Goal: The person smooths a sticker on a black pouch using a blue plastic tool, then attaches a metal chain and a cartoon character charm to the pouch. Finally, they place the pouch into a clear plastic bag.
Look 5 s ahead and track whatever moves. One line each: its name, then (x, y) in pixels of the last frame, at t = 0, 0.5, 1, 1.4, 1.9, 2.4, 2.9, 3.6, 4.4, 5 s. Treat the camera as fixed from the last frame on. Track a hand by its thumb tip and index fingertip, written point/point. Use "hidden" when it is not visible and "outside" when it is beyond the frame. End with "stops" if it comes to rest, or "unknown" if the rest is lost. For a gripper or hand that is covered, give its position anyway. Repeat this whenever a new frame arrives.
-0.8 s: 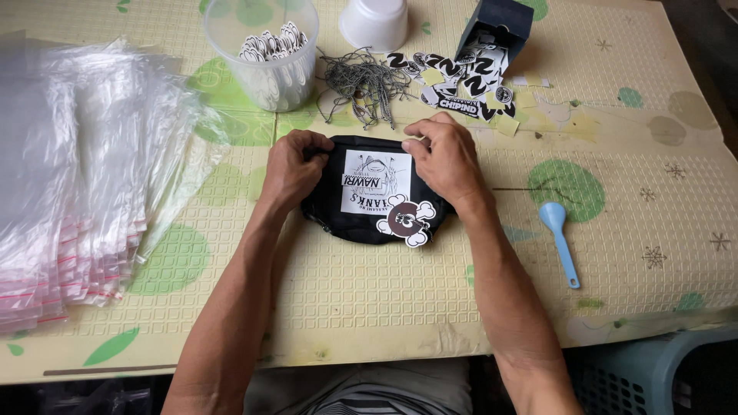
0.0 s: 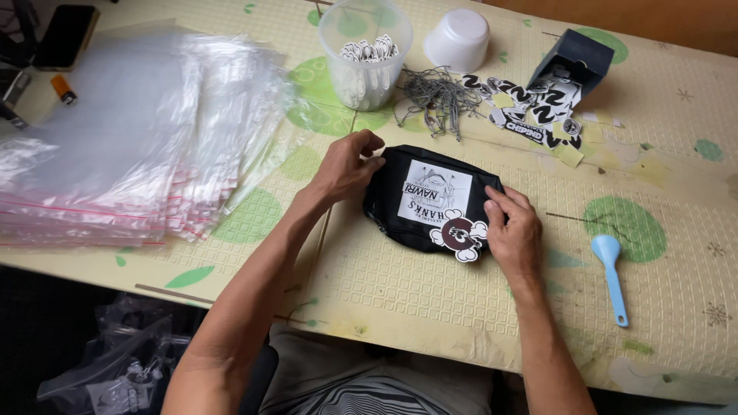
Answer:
black pouch with white label and cartoon charm: (432, 201) (441, 211) (442, 212) (452, 227) (473, 237) (471, 237) (472, 236) (472, 236) (491, 220) (454, 218)
clear plastic bag with red strip: hidden hidden (106, 142) (185, 148) (287, 169) (306, 172) (329, 172) (326, 165) (333, 171) (326, 171)
left hand: (380, 163)/(381, 146) (136, 139)/(137, 123) (135, 159)/(125, 164) (224, 146)/(209, 152) (361, 164)/(336, 161) (365, 189)/(367, 185) (385, 183)/(391, 170) (381, 169)/(382, 162) (391, 178)/(394, 171) (380, 166)/(389, 157)
right hand: (492, 204)/(487, 187) (494, 218)/(496, 202) (494, 222)/(497, 203) (508, 237)/(509, 219) (529, 247)/(531, 229) (529, 246)/(534, 228) (476, 208)/(478, 189) (404, 222)/(376, 222) (470, 255)/(460, 247) (426, 255)/(414, 251)

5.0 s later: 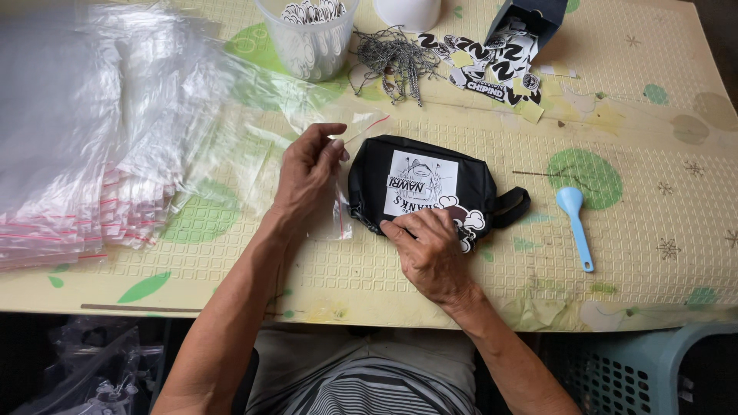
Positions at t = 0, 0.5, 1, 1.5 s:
black pouch with white label and cartoon charm: (422, 188) (419, 185) (412, 185) (398, 187)
clear plastic bag with red strip: (279, 152) (282, 151) (283, 148) (300, 153)
left hand: (337, 141)/(346, 130) (362, 161)/(365, 149) (354, 179)/(348, 173) (379, 182)/(382, 176)
right hand: (397, 230)/(384, 228) (402, 230)/(414, 206) (465, 205)/(483, 187) (466, 205)/(481, 196)

